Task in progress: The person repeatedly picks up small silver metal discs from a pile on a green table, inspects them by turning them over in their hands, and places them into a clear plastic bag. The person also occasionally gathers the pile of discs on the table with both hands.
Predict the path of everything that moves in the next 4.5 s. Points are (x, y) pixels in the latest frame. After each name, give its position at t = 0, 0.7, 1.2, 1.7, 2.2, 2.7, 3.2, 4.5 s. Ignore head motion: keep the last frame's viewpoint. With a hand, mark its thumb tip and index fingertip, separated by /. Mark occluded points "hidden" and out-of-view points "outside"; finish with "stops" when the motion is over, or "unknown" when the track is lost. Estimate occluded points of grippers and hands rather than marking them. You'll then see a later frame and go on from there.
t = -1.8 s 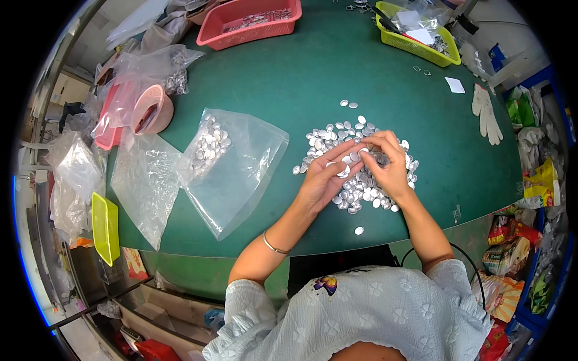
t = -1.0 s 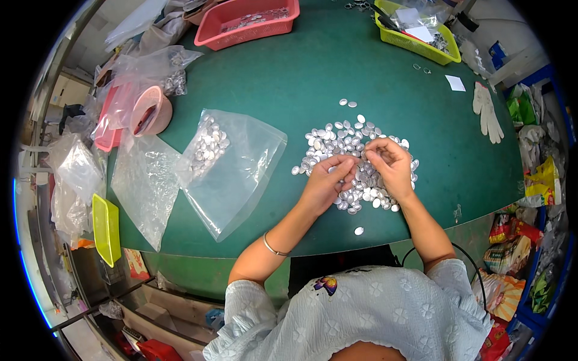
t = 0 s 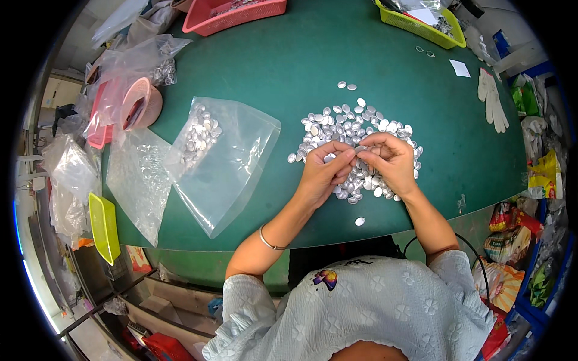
small silver metal disc: (359, 149) (360, 151) (362, 151) (364, 141) (299, 24) hidden hidden hidden
right hand: (359, 155)/(360, 142) (361, 154)/(360, 145) (362, 155)/(361, 144) (367, 144)/(363, 137) (315, 24)/(308, 23) (369, 139)/(364, 121) (371, 139)/(370, 139) (359, 148)/(359, 144)

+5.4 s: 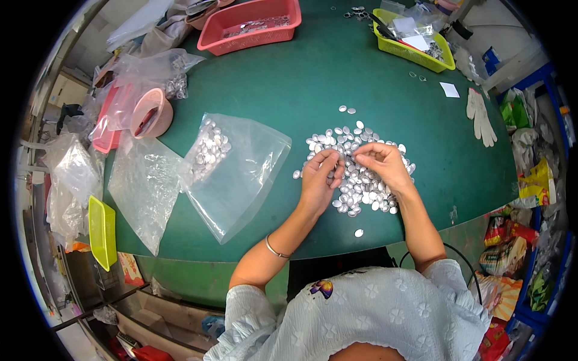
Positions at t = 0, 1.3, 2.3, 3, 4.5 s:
handful of silver metal discs: (331, 171) (332, 168) (333, 167) (335, 171) (251, 219)
left hand: (334, 155)/(340, 156) (346, 161)/(351, 152) (348, 165)/(348, 157) (336, 157)/(342, 158) (246, 206)/(245, 189)
right hand: (356, 160)/(353, 155) (361, 158)/(355, 151) (360, 158)/(355, 148) (381, 148)/(377, 137) (330, 204)/(338, 179)

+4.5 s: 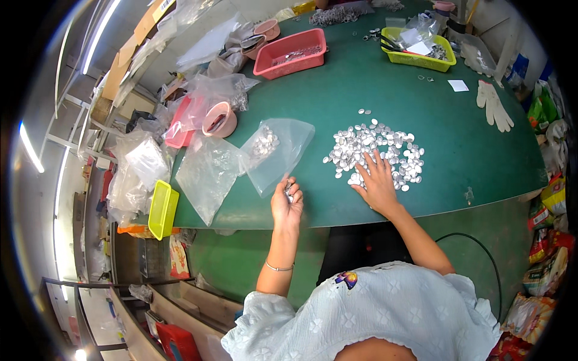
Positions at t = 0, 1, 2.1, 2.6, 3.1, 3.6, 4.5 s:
clear plastic bag with silver discs: (275, 153) (274, 152) (273, 147) (264, 140) (273, 150) stops
handful of silver metal discs: (289, 193) (288, 190) (272, 176) hidden hidden hidden hidden
left hand: (285, 180)/(287, 172) (285, 177)/(286, 173) (266, 163)/(266, 156) (231, 129)/(225, 122) (367, 203)/(358, 166) (365, 175)/(366, 154) (352, 152)/(353, 145)

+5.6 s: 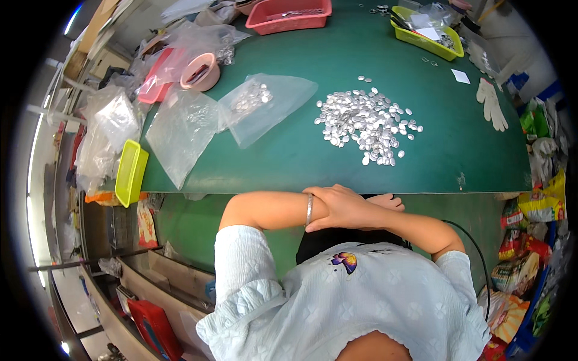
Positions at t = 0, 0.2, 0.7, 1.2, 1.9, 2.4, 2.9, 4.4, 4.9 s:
few silver metal discs: hidden hidden hidden hidden hidden (371, 63) (369, 62) (365, 71) (366, 75)
left hand: (386, 224)/(392, 215) (389, 222)/(393, 214) (385, 215)/(391, 208) (349, 139)/(347, 114) (356, 112)/(357, 90) (367, 68)/(366, 55) (359, 66)/(360, 56) (361, 79)/(366, 69) (359, 82)/(363, 72)
right hand: (308, 232)/(307, 190) (311, 234)/(307, 194) (360, 223)/(348, 199) (365, 150)/(362, 130) (376, 107)/(378, 105) (377, 64)/(374, 59) (374, 68)/(370, 52) (378, 85)/(372, 65) (373, 85)/(371, 64)

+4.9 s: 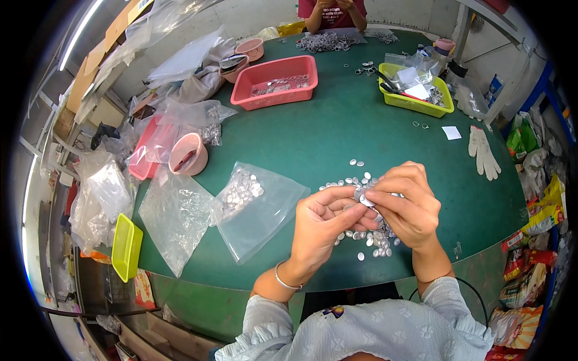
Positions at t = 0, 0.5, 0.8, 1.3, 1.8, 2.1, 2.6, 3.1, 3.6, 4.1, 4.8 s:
few silver metal discs: (364, 198) (364, 202) (365, 206) (347, 186) (332, 170) (334, 174) (332, 184) (334, 186) (330, 190) (330, 199) (328, 197)
left hand: (356, 205)/(360, 189) (359, 210)/(363, 196) (359, 211)/(365, 200) (350, 190)/(360, 185) (324, 172)/(332, 156) (334, 179)/(340, 156) (327, 184)/(329, 152) (325, 183)/(332, 151) (328, 185)/(331, 151) (325, 206)/(329, 147) (314, 185)/(319, 143)
right hand: (371, 208)/(370, 191) (369, 212)/(371, 196) (371, 217)/(373, 201) (371, 204)/(363, 184) (348, 215)/(343, 196) (342, 205)/(337, 201) (345, 199)/(341, 201) (343, 198)/(344, 200) (344, 196)/(344, 197) (345, 195)/(341, 190) (371, 159)/(361, 159)

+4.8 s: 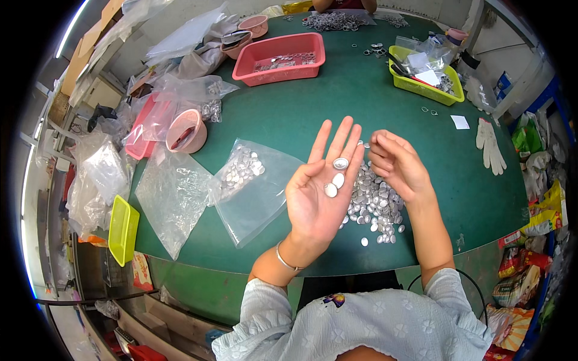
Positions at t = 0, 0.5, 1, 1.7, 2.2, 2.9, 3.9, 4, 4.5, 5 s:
few silver metal discs: (337, 179) (347, 184) (351, 181) (353, 179) (341, 183) (349, 191) (361, 203) (360, 204) (328, 172) (317, 172)
left hand: (323, 165)/(329, 120) (330, 160)/(349, 125) (333, 159)/(356, 129) (331, 159)/(354, 129) (342, 156)/(354, 155) (357, 161)/(364, 165) (378, 170)/(388, 175) (379, 171)/(389, 176) (327, 147)/(331, 131) (310, 149)/(314, 130)
right hand: (384, 141)/(372, 141) (355, 190)/(350, 179) (361, 187)/(363, 174) (369, 179)/(370, 168) (382, 169)/(365, 154) (378, 176)/(371, 145) (385, 182)/(370, 144) (385, 183)/(369, 144) (355, 177)/(349, 148) (353, 199)/(344, 188)

